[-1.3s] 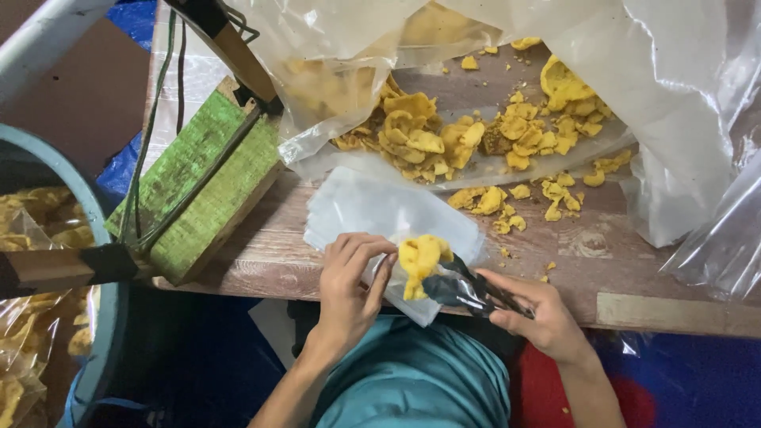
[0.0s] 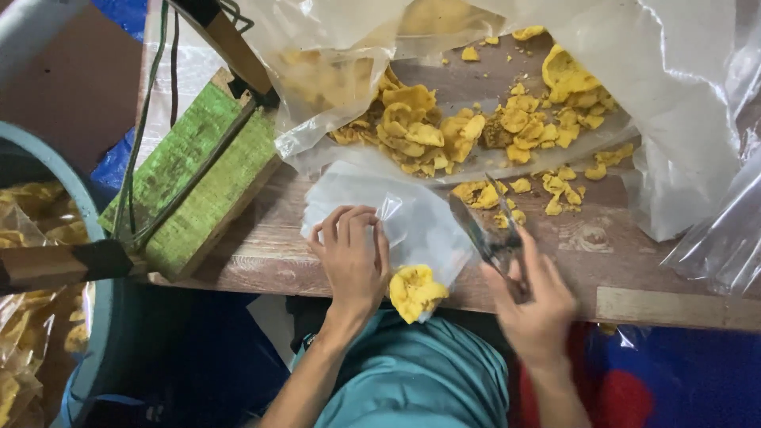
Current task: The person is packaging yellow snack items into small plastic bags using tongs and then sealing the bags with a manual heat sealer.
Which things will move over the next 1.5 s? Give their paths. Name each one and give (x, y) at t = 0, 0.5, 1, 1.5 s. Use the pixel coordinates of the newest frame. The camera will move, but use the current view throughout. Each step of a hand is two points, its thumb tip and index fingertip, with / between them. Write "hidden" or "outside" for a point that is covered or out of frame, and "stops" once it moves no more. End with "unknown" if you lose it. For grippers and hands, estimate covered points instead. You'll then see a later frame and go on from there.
metal tongs: (497, 241) (493, 267) (492, 271) (465, 290)
yellow snack chip: (416, 292) (456, 240) (447, 236) (430, 258)
small clear plastic bag: (410, 244) (413, 258) (411, 257) (411, 268)
left hand: (379, 225)/(376, 223) (382, 233)/(380, 231) (383, 238)/(380, 236) (402, 257)/(404, 255)
right hand: (487, 269)/(516, 234) (498, 297)/(515, 242) (497, 301)/(508, 252) (494, 311)/(472, 280)

